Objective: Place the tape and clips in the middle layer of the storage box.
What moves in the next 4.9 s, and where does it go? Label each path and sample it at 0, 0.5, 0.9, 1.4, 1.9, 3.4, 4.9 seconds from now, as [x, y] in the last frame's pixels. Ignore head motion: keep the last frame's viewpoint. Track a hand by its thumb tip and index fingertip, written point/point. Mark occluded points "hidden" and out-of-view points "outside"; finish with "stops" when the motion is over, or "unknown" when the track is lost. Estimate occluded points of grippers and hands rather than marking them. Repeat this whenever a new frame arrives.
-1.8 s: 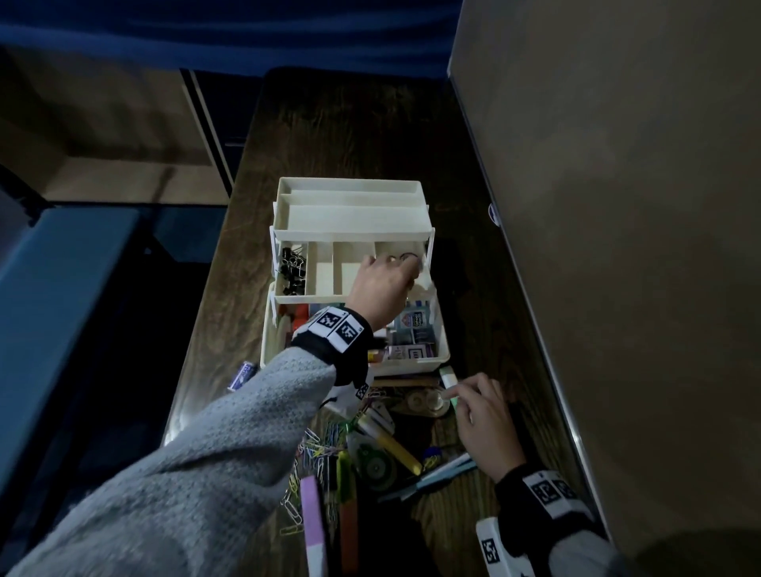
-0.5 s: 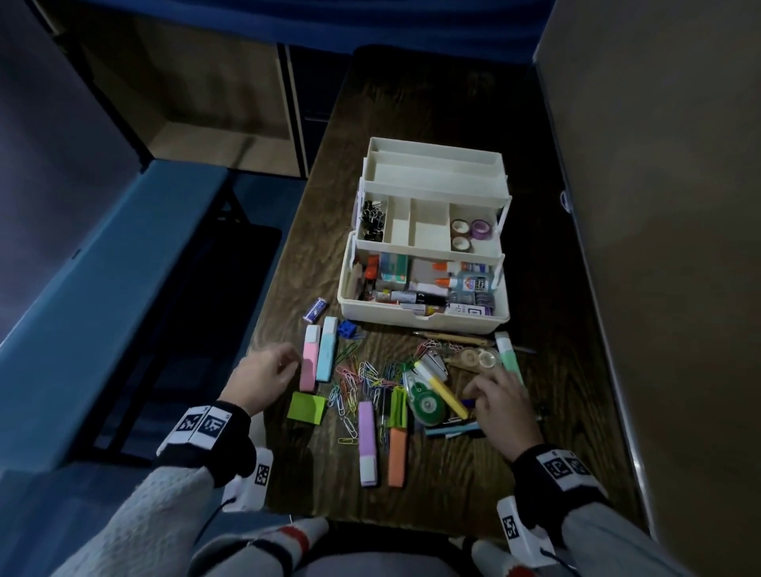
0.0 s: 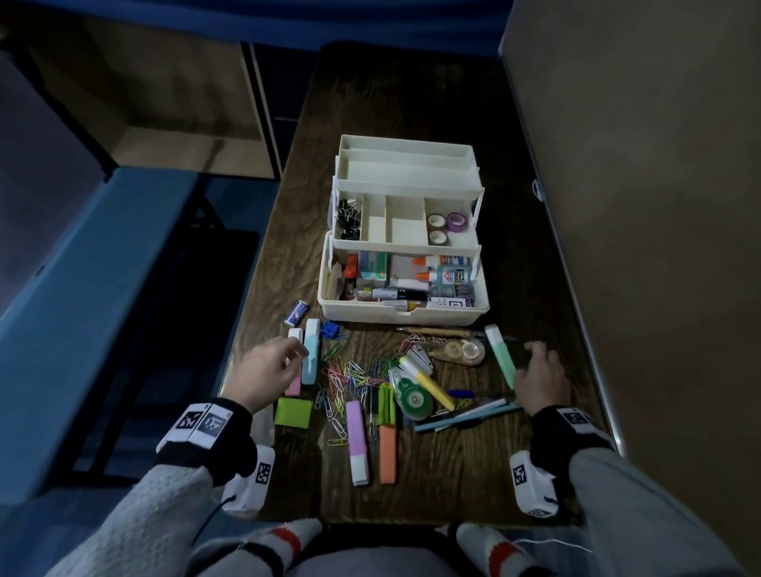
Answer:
green correction tape dispenser: [411, 396] [411, 396] [411, 385] [414, 371] hidden [406, 362] [399, 365]
clear tan correction tape dispenser: [460, 351] [450, 354] [475, 366] stops
left hand: [302, 355]/[307, 355] [304, 360]/[310, 360] [382, 410]/[404, 388] [401, 401]/[401, 386] [440, 392]/[436, 382] [469, 237]/[457, 230] [388, 317]/[386, 315]
right hand: [525, 370]/[527, 348] [467, 348]/[462, 331] [402, 401]/[402, 373] [419, 385]/[418, 370] [468, 367]/[457, 361] [496, 373]/[484, 368] [404, 376]/[400, 349]

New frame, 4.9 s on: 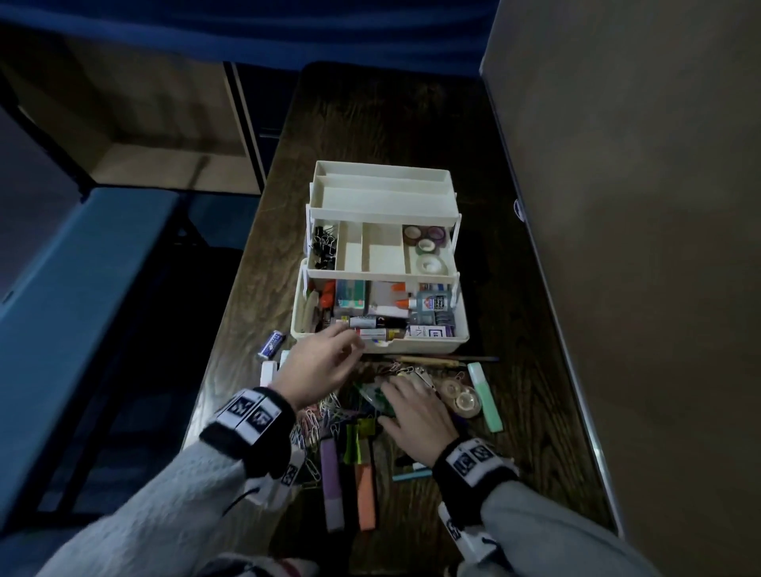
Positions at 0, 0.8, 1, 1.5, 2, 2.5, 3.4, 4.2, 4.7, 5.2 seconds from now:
green correction tape dispenser: [377, 399] [444, 391] [446, 386] [458, 396] [479, 408] [502, 410] [506, 415] [501, 378] [473, 349] [450, 311]
clear tan correction tape dispenser: [460, 397] hidden hidden hidden hidden hidden hidden [486, 363] [455, 336] [430, 299]
white correction tape dispenser: [420, 378] [420, 378] [420, 378] [420, 378] [420, 378] [420, 378] hidden hidden [395, 251] hidden
left hand: [362, 352]/[362, 349] [292, 380]/[294, 380] [280, 382]/[284, 380] [274, 391]/[279, 390] [289, 384]/[292, 385] [313, 388]/[314, 389] [436, 401]/[444, 367] [401, 254]/[401, 245] [384, 250]/[381, 241] [401, 246]/[389, 239]
right hand: [381, 411]/[378, 381] [438, 407]/[446, 379] [441, 397]/[447, 373] [448, 399]/[459, 391] [470, 417]/[470, 395] [489, 419]/[497, 397] [492, 421]/[496, 400] [481, 378]/[488, 354] [450, 353]/[465, 328] [428, 318]/[445, 304]

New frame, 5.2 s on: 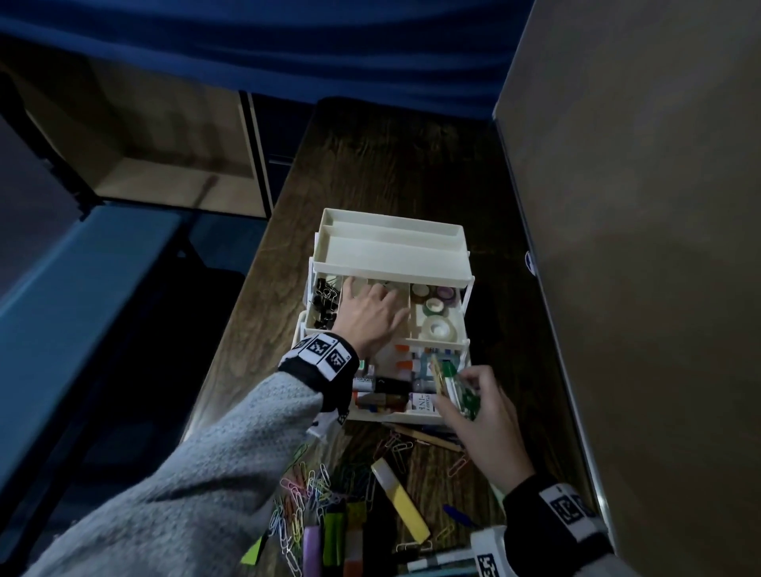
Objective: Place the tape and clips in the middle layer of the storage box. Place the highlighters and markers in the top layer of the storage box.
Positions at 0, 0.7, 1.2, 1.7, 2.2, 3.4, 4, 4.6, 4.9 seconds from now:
yellow highlighter: [401, 501] [401, 501] [401, 501] [394, 495] [467, 480] [496, 465] [361, 553] [363, 532] [386, 504]
green highlighter: [489, 477] [489, 477] [489, 477] [489, 477] [489, 477] [490, 477] outside [371, 540] [377, 523]
orange highlighter: [353, 556] [353, 556] [353, 556] [353, 556] [353, 556] [353, 556] [353, 556] [381, 561] [403, 535]
pink highlighter: [244, 476] [244, 476] [244, 476] [244, 476] [244, 476] [246, 458] [255, 450] [277, 517] [300, 534]
light blue highlighter: [264, 473] [264, 473] [264, 473] [264, 473] [264, 473] [264, 473] [263, 481] [290, 537] [314, 552]
green correction tape dispenser: [459, 389] [386, 305] [387, 312] stops
left hand: [408, 308]/[395, 296] [328, 339]/[330, 336] [295, 353]/[300, 342] [269, 470]/[275, 469] [260, 465]/[266, 462] [257, 457]/[243, 439] [286, 454]/[258, 455] [289, 532]/[282, 504] [332, 555]/[298, 541]
right hand: [434, 399]/[455, 384] [377, 315]/[392, 291] [382, 333]/[382, 304] [390, 511]/[407, 494] [473, 493]/[482, 480] [481, 484]/[500, 482] outside/[372, 575] [351, 569]/[381, 540] [372, 533]/[389, 524]

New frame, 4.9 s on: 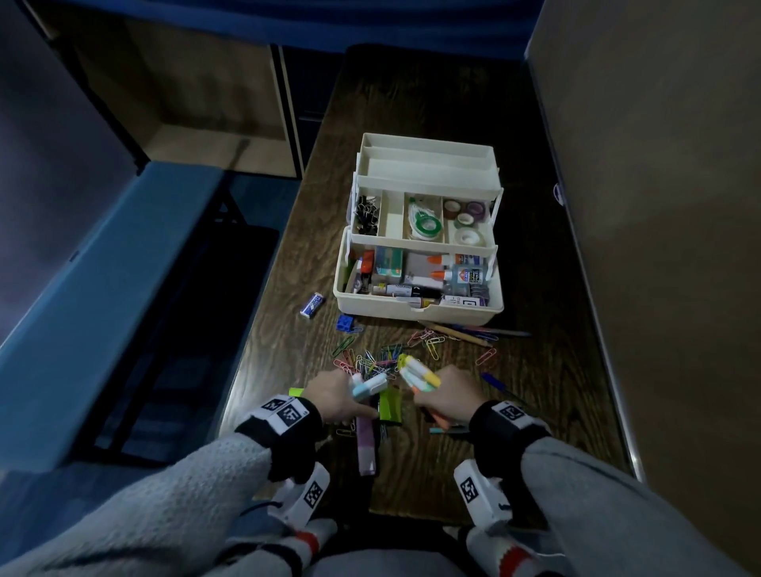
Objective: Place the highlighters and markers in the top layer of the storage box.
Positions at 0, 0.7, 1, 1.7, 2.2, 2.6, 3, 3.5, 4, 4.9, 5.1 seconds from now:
yellow highlighter: [423, 374] [450, 334] [452, 325] [494, 154] [460, 162] [467, 154] [462, 145] [447, 158] [455, 157] [458, 149] [452, 153]
green highlighter: [417, 382] [447, 349] [447, 343] [488, 157] [474, 156] [465, 155] [456, 145] [439, 167] [446, 172] [455, 175] [455, 175]
orange highlighter: [436, 414] [433, 358] [432, 348] [466, 171] [444, 177] [444, 181] [454, 182] stops
purple highlighter: [365, 439] [354, 413] [354, 428] [381, 202] [377, 172] [385, 159] [389, 159] [398, 171] [401, 173] [403, 174] [394, 175]
pink highlighter: [356, 382] [356, 348] [353, 303] [342, 168] [349, 143] [347, 130] [356, 132] [366, 134] hidden hidden hidden
light blue highlighter: [370, 387] [370, 354] [378, 391] [356, 161] [359, 136] [356, 122] [360, 127] [379, 136] [389, 146] [389, 159] [392, 162]
left hand: [379, 412]/[350, 404] [373, 376]/[351, 366] [369, 415]/[353, 390] [384, 183]/[373, 184] [383, 149]/[369, 152] [377, 145]/[367, 137] [376, 143]/[366, 137] [390, 156]/[371, 146] [402, 161]/[381, 149] [403, 170]/[390, 162] [402, 174]/[393, 161]
right hand: [412, 398]/[426, 396] [428, 359]/[432, 354] [428, 355]/[433, 348] [474, 191]/[478, 178] [453, 180]/[456, 171] [457, 185]/[460, 181] [448, 161]/[454, 162] [440, 170]/[442, 174] [456, 174]/[452, 170] [462, 154]/[455, 145] [460, 156]/[448, 146]

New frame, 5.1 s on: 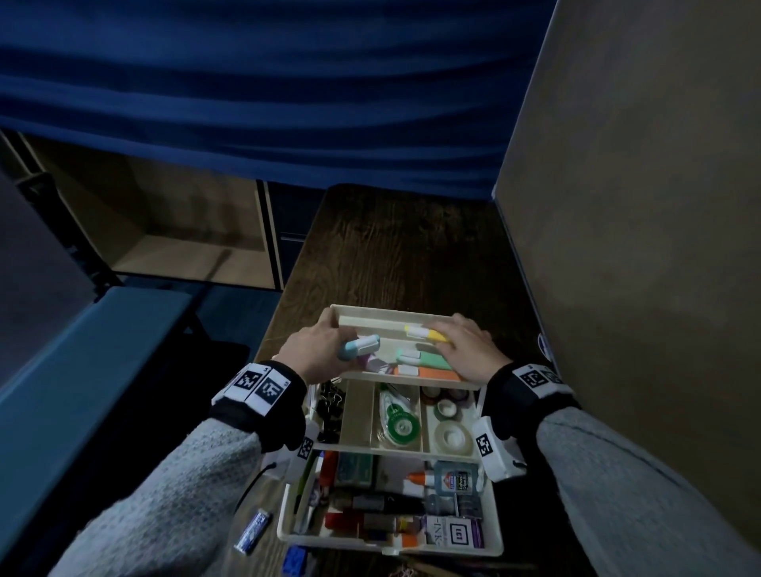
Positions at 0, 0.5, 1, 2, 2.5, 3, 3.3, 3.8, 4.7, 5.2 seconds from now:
light blue highlighter: [360, 346] [349, 318] [371, 308] [359, 342] [376, 324] [373, 341] [362, 343] stops
bunch of pencils and pens: [455, 576] [455, 576] [455, 576] [455, 576] [455, 576] [455, 576] [455, 576] [455, 576] [448, 568] [424, 574]
left hand: [371, 363]/[362, 341] [365, 333]/[354, 329] [381, 320]/[377, 323] [373, 362]/[358, 344] [372, 326]/[373, 318] [369, 337]/[385, 331] [352, 367]/[367, 360] outside outside outside
right hand: [436, 339]/[423, 324] [441, 343]/[425, 335] [434, 340]/[425, 335] [468, 436]/[452, 439] [467, 462]/[453, 465] [475, 464]/[460, 466] [485, 482]/[468, 486] outside outside/[498, 565] outside/[451, 571]

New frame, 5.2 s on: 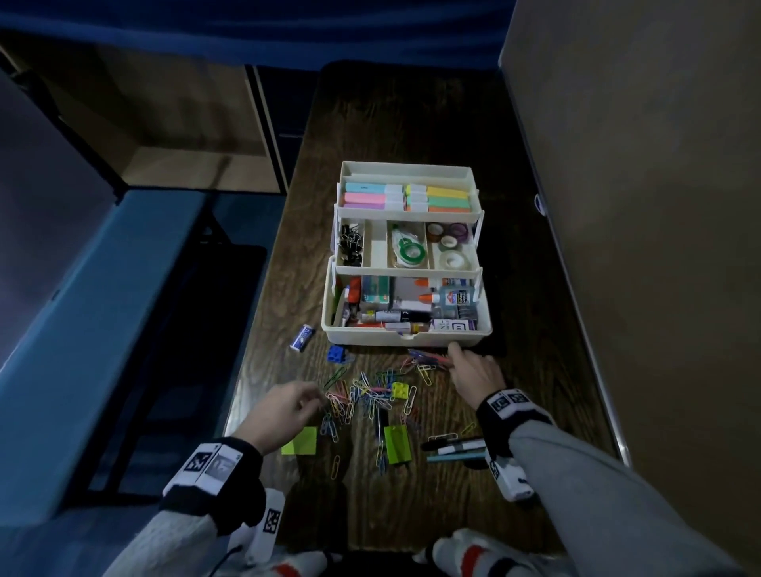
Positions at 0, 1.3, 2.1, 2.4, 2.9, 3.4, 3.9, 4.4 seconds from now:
white marker with black cap: [460, 446] [476, 423] [457, 399] [398, 353] [292, 341] [347, 371] [386, 399] [403, 296]
light blue pen: [457, 457] [457, 457] [457, 457] [457, 457] [456, 441] [455, 444] [476, 362] [493, 299]
bunch of pencils and pens: [433, 358] [512, 399] [501, 403] [480, 404] [459, 417] [460, 427] [466, 380] [484, 333]
pen with dark blue cap: [490, 408] [490, 408] [489, 398] [466, 405] [460, 426] [463, 437] [472, 392] [486, 345]
left hand: [321, 398]/[327, 405] [460, 444]/[459, 402] [438, 408]/[439, 396] [384, 374]/[379, 372] [288, 364]/[295, 378] [349, 391]/[342, 394] [388, 424]/[368, 418] [394, 310]/[386, 306]
right hand: [454, 361]/[452, 354] [517, 422]/[523, 407] [492, 429]/[502, 413] [487, 429]/[492, 408] [484, 431]/[483, 407] [483, 430]/[474, 397] [483, 397]/[486, 384] [489, 356]/[501, 369]

